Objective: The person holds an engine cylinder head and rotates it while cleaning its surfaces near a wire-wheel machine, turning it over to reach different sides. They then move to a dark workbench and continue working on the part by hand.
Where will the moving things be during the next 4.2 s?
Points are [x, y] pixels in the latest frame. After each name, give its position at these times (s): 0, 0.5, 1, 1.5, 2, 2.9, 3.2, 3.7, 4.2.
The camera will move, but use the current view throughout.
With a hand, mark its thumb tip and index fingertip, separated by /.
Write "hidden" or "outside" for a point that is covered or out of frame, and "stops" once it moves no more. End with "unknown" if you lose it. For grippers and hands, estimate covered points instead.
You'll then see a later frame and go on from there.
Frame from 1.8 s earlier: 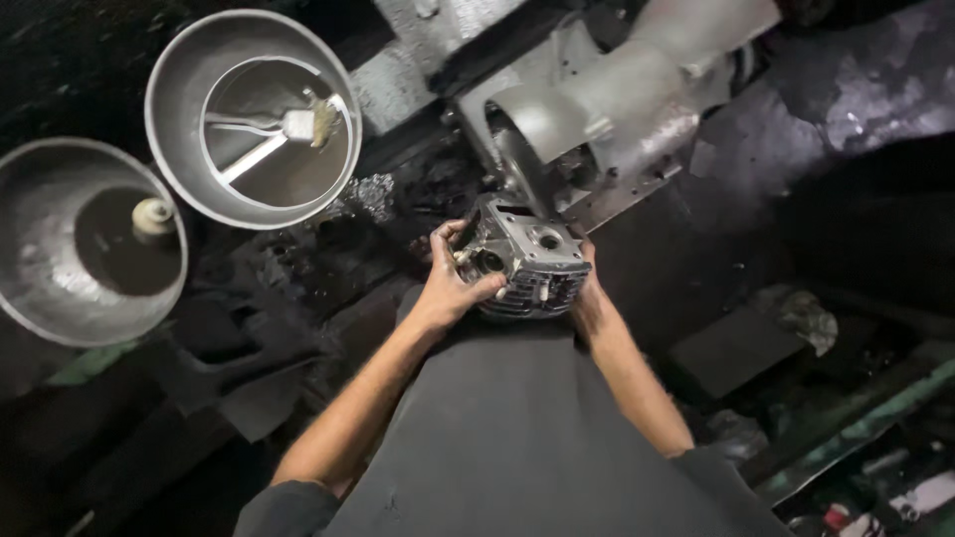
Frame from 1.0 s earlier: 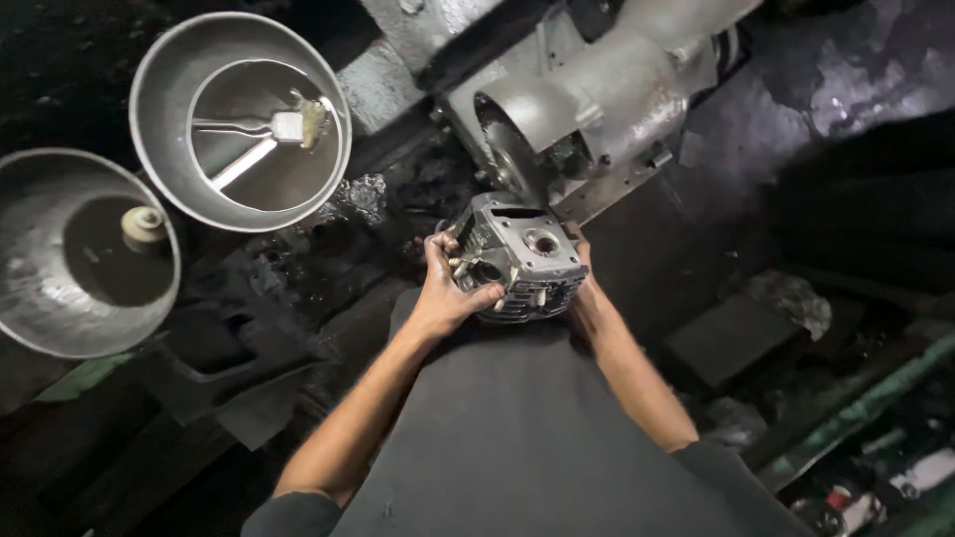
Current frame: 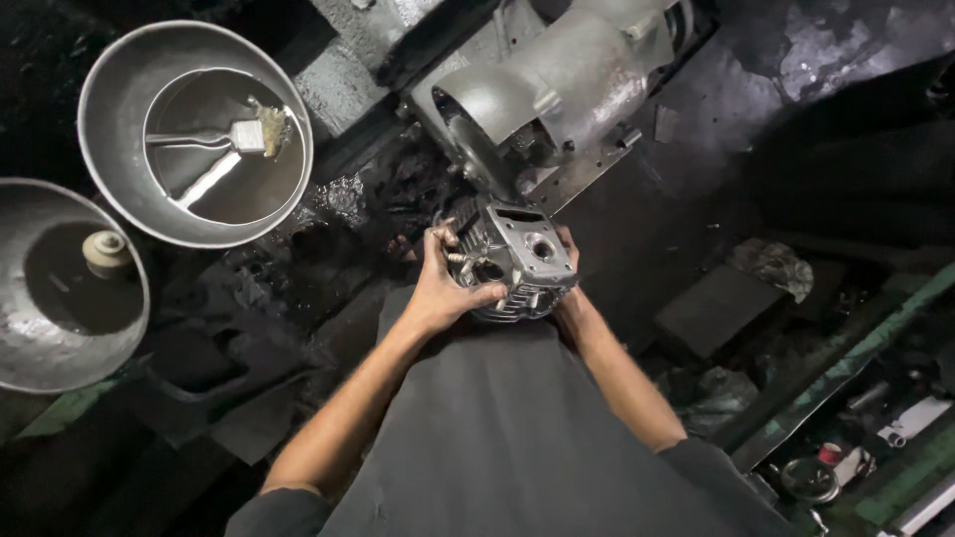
finned metal engine cylinder head: [510, 261] [469, 241] [515, 253] [589, 293] [561, 271] [540, 256] [539, 255] [520, 254] [526, 284]
left hand: [504, 293]/[457, 240] [472, 286]/[412, 244] [504, 264]/[463, 228] [549, 343]/[534, 238] [501, 242]/[536, 244] [500, 229]/[532, 227] [495, 233]/[527, 238] [473, 230]/[499, 234] [465, 295]/[480, 259]
right hand: [557, 219]/[514, 215] [498, 201]/[463, 207] [547, 223]/[515, 217] [668, 275]/[636, 248] [605, 268]/[623, 231] [547, 236]/[554, 208] [548, 224]/[556, 200] [541, 220]/[550, 203] [588, 249]/[562, 230]

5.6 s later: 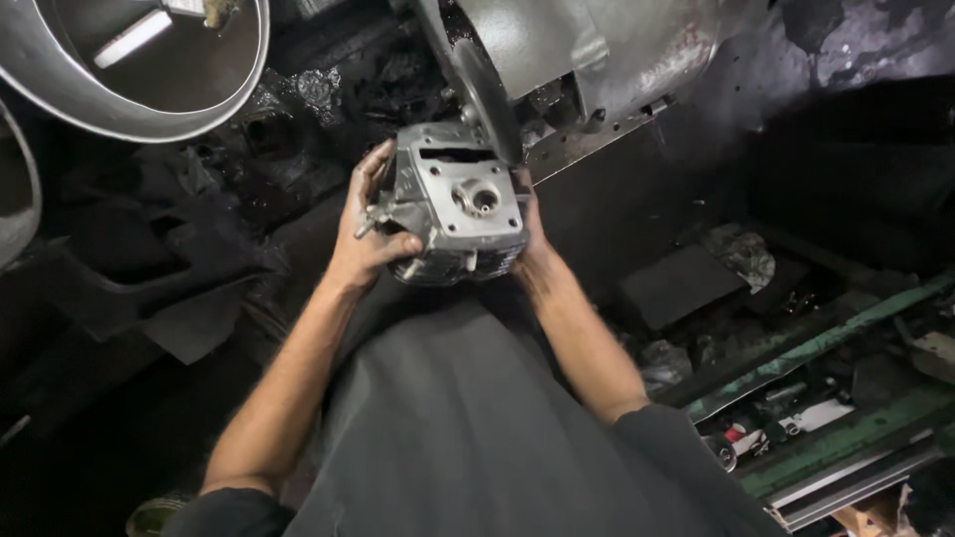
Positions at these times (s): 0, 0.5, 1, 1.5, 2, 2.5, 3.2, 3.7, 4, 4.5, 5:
finned metal engine cylinder head: [452, 204] [477, 194] [559, 249] [559, 267] [487, 217] [492, 209] [637, 288] [578, 287] [504, 244] [486, 210] [531, 232]
left hand: [420, 247]/[389, 141] [459, 198]/[418, 124] [534, 265]/[520, 178] [479, 276]/[522, 222] [439, 232]/[422, 176] [450, 208]/[443, 157] [578, 321]/[607, 207] [509, 278]/[531, 233] [447, 239]/[459, 206] [423, 177]/[448, 173] [488, 180]/[515, 190]
right hand: [523, 164]/[462, 166] [532, 168]/[475, 164] [627, 220]/[576, 192] [703, 298]/[669, 234] [559, 159]/[496, 158] [579, 181]/[516, 166] [712, 338]/[696, 281] [653, 243]/[599, 222] [563, 186]/[521, 183] [553, 160]/[494, 153] [603, 210]/[552, 184]

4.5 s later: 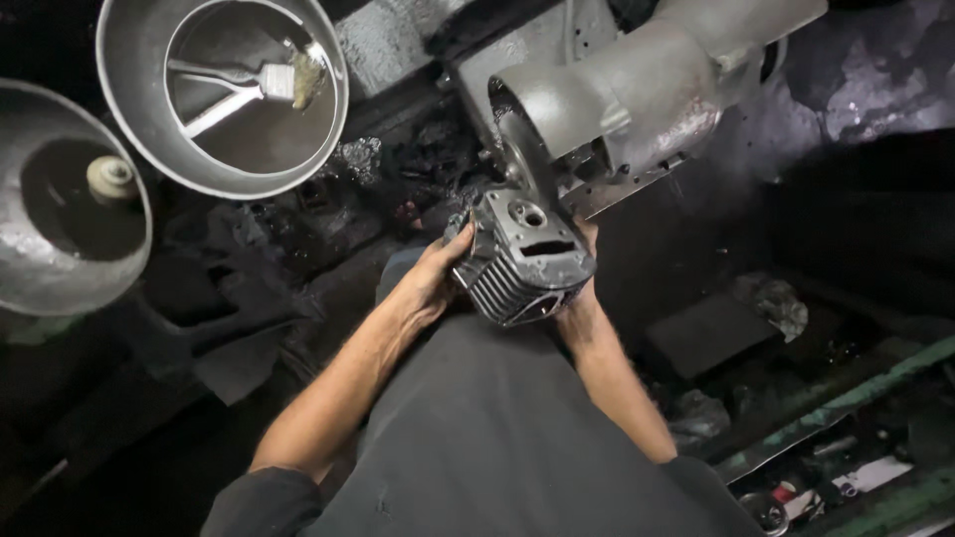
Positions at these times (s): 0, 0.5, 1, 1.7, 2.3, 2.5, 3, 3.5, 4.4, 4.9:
finned metal engine cylinder head: [522, 257] [564, 277] [654, 316] [569, 285] [506, 258] [518, 259] [596, 305] [673, 330] [600, 291] [539, 257]
left hand: [467, 227]/[488, 224] [525, 230]/[548, 238] [605, 307]/[638, 299] [525, 315]/[521, 255] [456, 244]/[463, 221] [475, 233]/[479, 228] [549, 294]/[565, 240] [648, 322]/[652, 260] [569, 315]/[561, 233] [503, 261]/[508, 202]
right hand: [583, 211]/[529, 206] [631, 256]/[583, 232] [742, 391]/[774, 337] [643, 233]/[596, 231] [576, 231]/[534, 228] [586, 241]/[547, 231] [675, 308]/[641, 263] [747, 333]/[716, 271] [687, 319]/[675, 257] [566, 259]/[588, 208]

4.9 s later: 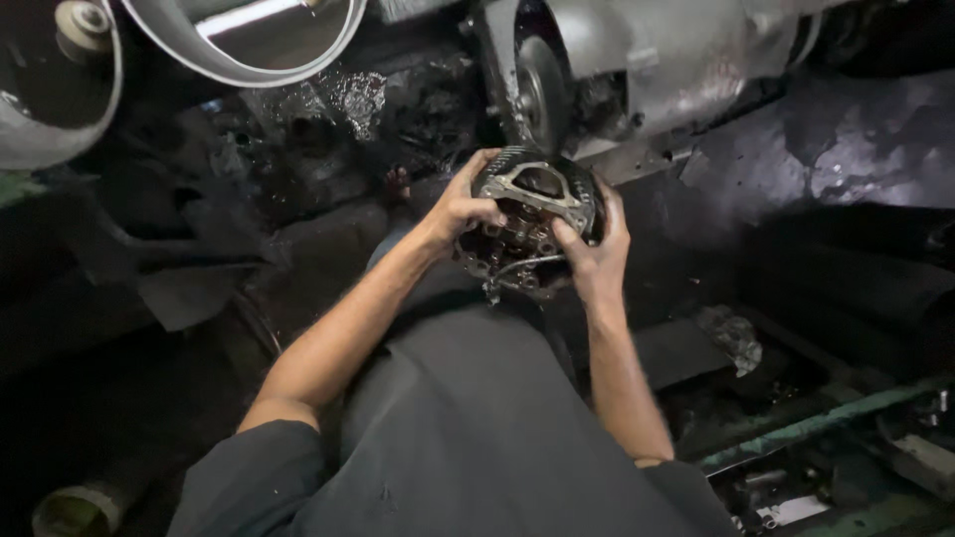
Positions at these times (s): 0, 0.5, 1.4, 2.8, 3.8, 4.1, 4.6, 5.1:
finned metal engine cylinder head: [528, 219] [514, 214] [508, 197] [522, 212] [532, 216] [559, 232] [592, 284] [581, 276]
left hand: [492, 216]/[507, 160] [471, 186]/[546, 173] [491, 184]/[475, 126] [502, 198]/[489, 143] [530, 186]/[508, 153] [551, 208]/[532, 163] [541, 313]/[573, 215] [517, 279]/[542, 198]
right hand: [557, 222]/[588, 177] [514, 204]/[597, 175] [550, 203]/[548, 182] [558, 207]/[569, 170] [575, 207]/[570, 191] [602, 220]/[596, 189] [591, 350]/[664, 262] [631, 250]/[603, 211]

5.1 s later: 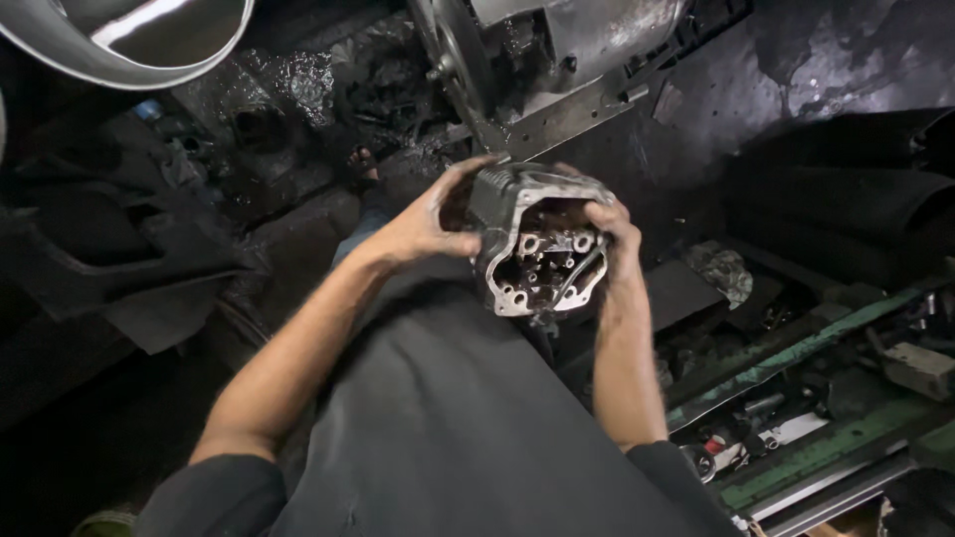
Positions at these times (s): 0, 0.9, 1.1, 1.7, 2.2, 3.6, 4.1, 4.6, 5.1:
finned metal engine cylinder head: [542, 240] [434, 193] [435, 190] [468, 186] [590, 215] [476, 184] [475, 190] [551, 214] [592, 242]
left hand: [472, 254]/[493, 163] [348, 183]/[383, 139] [376, 194]/[366, 130] [412, 162]/[406, 136] [494, 195]/[536, 163] [442, 209]/[434, 141] [442, 190]/[436, 136] [502, 226]/[500, 143] [525, 245]/[533, 188]
right hand: [586, 206]/[557, 168] [514, 201]/[482, 167] [512, 186]/[473, 173] [541, 179]/[500, 163] [626, 286]/[672, 215] [546, 172]/[506, 157] [547, 175]/[507, 167] [617, 247]/[602, 203] [643, 307]/[700, 294]

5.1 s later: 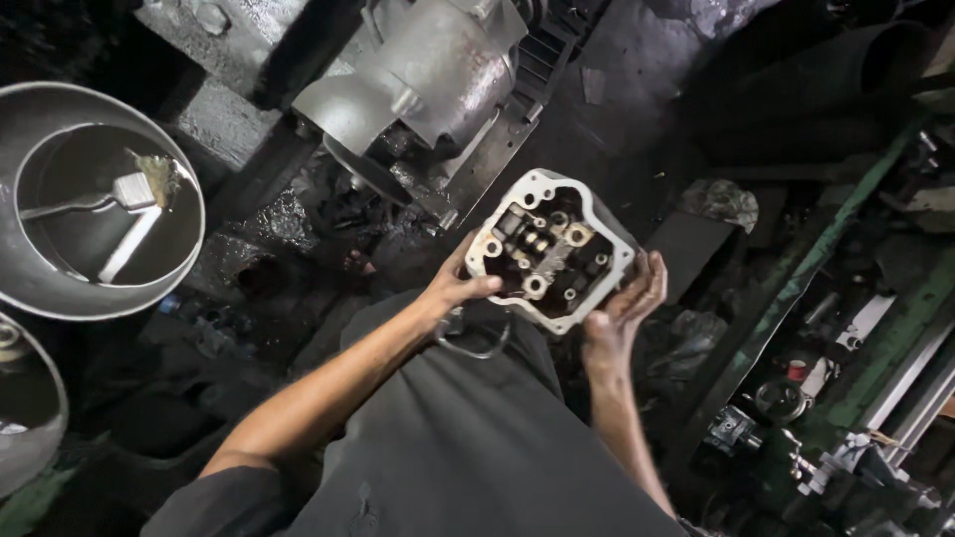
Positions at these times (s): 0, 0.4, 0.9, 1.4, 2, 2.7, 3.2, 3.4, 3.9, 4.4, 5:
finned metal engine cylinder head: [552, 251] [528, 268] [419, 262] [419, 238] [418, 254] [425, 246] [467, 247] [544, 255] [524, 276] [431, 270] [434, 248]
left hand: [498, 280]/[487, 227] [479, 294]/[472, 238] [398, 327]/[340, 243] [398, 301]/[345, 220] [395, 310]/[346, 233] [392, 279]/[356, 216] [437, 263]/[412, 207] [499, 291]/[454, 205] [456, 317]/[468, 237] [398, 325]/[370, 251] [393, 249]/[381, 216]
right hand: [619, 286]/[665, 251] [574, 226]/[541, 213] [461, 207]/[432, 214] [467, 174]/[434, 183] [465, 207]/[425, 217] [485, 200]/[439, 202] [521, 213]/[482, 204] [613, 254]/[577, 224] [636, 270]/[629, 234] [460, 213]/[427, 222] [474, 198]/[432, 204]

